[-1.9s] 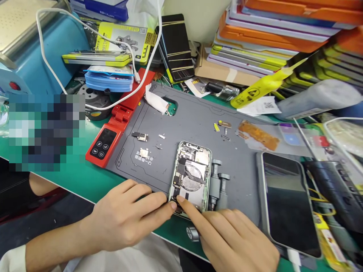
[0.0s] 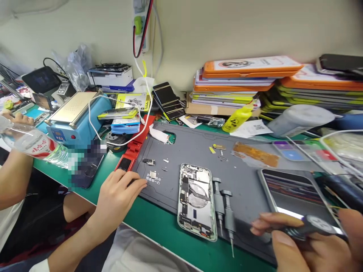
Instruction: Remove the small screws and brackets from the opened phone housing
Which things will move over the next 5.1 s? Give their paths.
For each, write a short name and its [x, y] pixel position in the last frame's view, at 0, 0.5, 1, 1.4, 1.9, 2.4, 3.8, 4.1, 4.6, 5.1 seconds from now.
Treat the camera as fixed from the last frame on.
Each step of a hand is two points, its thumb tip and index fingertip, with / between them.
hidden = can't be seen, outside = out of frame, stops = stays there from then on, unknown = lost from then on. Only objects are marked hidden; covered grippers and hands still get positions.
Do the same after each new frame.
grey precision screwdriver: hidden [290, 224] [292, 238] [243, 240] [248, 245] hidden [218, 222] [211, 221] [207, 222] [206, 225]
left hand: [141, 181]/[145, 182] [139, 181]/[142, 186] [161, 200]/[157, 220] [177, 209]/[176, 210] [182, 212]/[185, 213] [186, 217]/[188, 217] [175, 219]/[189, 216] [173, 219]/[188, 217] [174, 220]/[188, 218] [142, 184]/[145, 183]

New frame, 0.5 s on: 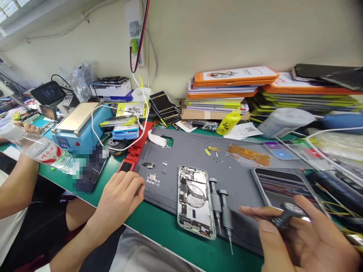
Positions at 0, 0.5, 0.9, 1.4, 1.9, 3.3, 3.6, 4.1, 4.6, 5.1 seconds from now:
grey precision screwdriver: [282, 219] [281, 229] [237, 233] [240, 236] hidden [213, 217] [208, 218] [203, 218] [202, 221] [210, 226]
left hand: [140, 183]/[143, 188] [160, 199]/[158, 220] [175, 206]/[175, 210] [181, 210]/[184, 212] [184, 214]/[186, 215] [175, 218]/[189, 217] [174, 219]/[188, 217] [174, 220]/[188, 218] [143, 186]/[146, 186] [142, 183]/[143, 185]
right hand: [247, 214]/[291, 196] [247, 220]/[329, 214] [218, 228]/[283, 228] [211, 226]/[285, 236] unknown

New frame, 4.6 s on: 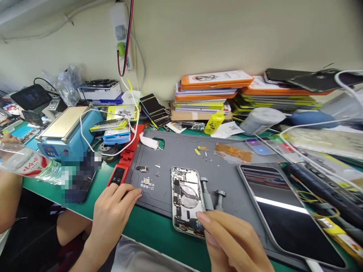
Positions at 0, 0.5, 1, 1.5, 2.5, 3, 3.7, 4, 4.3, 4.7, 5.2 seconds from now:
grey precision screwdriver: [197, 225] [207, 232] [210, 238] [205, 231] [217, 230] [219, 231] [214, 229] [209, 225] [205, 224] [205, 217] [191, 215]
left hand: [137, 192]/[140, 192] [136, 189]/[137, 191] [136, 190]/[138, 189] [140, 206]/[139, 221] [170, 220]/[172, 221] [171, 221]/[179, 227] [170, 224]/[177, 227] [173, 230]/[180, 232] [173, 236]/[182, 236] [155, 210]/[163, 226] [159, 222]/[164, 240]
right hand: [207, 226]/[201, 220] [213, 230]/[210, 222] [211, 229]/[215, 222] [208, 226]/[209, 216] [212, 232]/[245, 215] [216, 232]/[251, 212] [213, 231]/[241, 208] [217, 230]/[232, 202] [220, 223]/[225, 196] [200, 217]/[214, 204] [190, 218]/[191, 203]

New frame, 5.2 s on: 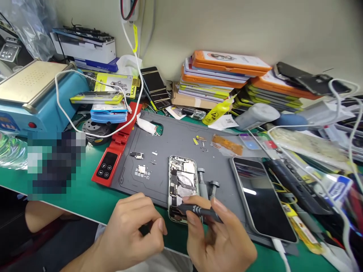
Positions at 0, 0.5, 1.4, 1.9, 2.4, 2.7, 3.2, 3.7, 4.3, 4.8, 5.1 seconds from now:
grey precision screwdriver: [196, 210] [197, 208] [197, 210] [222, 222] hidden [304, 198] [252, 199] stops
grey precision screwdriver: [213, 192] [213, 192] [213, 192] [213, 192] [213, 192] [213, 192] [211, 191] [244, 197] [285, 230] [228, 223] [223, 224]
left hand: [155, 215]/[159, 234] [158, 214]/[162, 233] [160, 215]/[165, 233] [142, 204]/[147, 206] [135, 180]/[135, 173] [137, 180]/[135, 189] [160, 195]/[139, 210] [156, 193]/[141, 208] [164, 209]/[165, 213] [166, 213]/[165, 213] [170, 216]/[167, 217]
right hand: [187, 209]/[198, 198] [189, 209]/[210, 198] [202, 217]/[216, 210] [199, 210]/[214, 208] [216, 211]/[252, 196] [248, 185]/[246, 174] [209, 180]/[211, 196] [249, 199]/[235, 192] [261, 219]/[329, 214] [232, 225]/[260, 207] [228, 225]/[255, 205]

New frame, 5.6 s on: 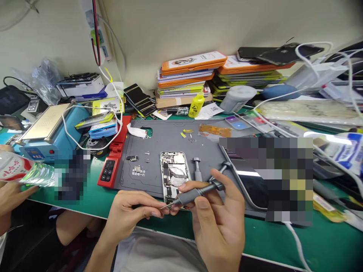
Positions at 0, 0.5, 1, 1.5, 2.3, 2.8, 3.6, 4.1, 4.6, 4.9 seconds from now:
grey precision screwdriver: [194, 195] [191, 195] [194, 198] [215, 200] [178, 199] [178, 199] [200, 201] [220, 204] [226, 189] [236, 196]
small square silver metal plate: [137, 168] [137, 168] [137, 168] [137, 168] [137, 168] [137, 168] [147, 178] [154, 184] [166, 188] [168, 190]
left hand: [164, 208]/[165, 207] [166, 209]/[164, 209] [165, 216]/[167, 212] [143, 186]/[150, 195] [147, 189]/[150, 202] [142, 189]/[147, 199] unknown
right hand: [200, 194]/[208, 172] [196, 196]/[203, 174] [194, 197]/[204, 174] [205, 199]/[226, 181] [191, 206]/[185, 191] [193, 202]/[181, 194] [191, 204]/[172, 194] [213, 206]/[221, 189] [214, 197]/[232, 176] [228, 200]/[242, 177]

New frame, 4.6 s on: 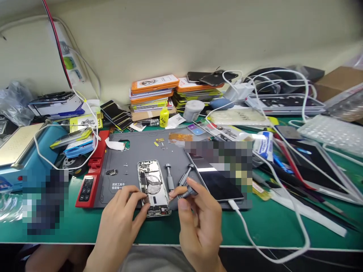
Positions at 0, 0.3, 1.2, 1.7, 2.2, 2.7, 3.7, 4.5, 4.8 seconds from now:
grey precision screwdriver: [186, 193] [192, 198] hidden hidden [160, 220] [203, 218] [171, 173] [185, 175] [190, 170]
left hand: [144, 201]/[146, 199] [144, 203]/[146, 197] [139, 212]/[148, 204] [140, 215]/[148, 205] [141, 216]/[149, 206] [141, 211]/[147, 205] [128, 207]/[135, 211] [123, 184]/[126, 187] [121, 189]/[124, 202]
right hand: [180, 202]/[187, 182] [190, 203]/[192, 182] unknown

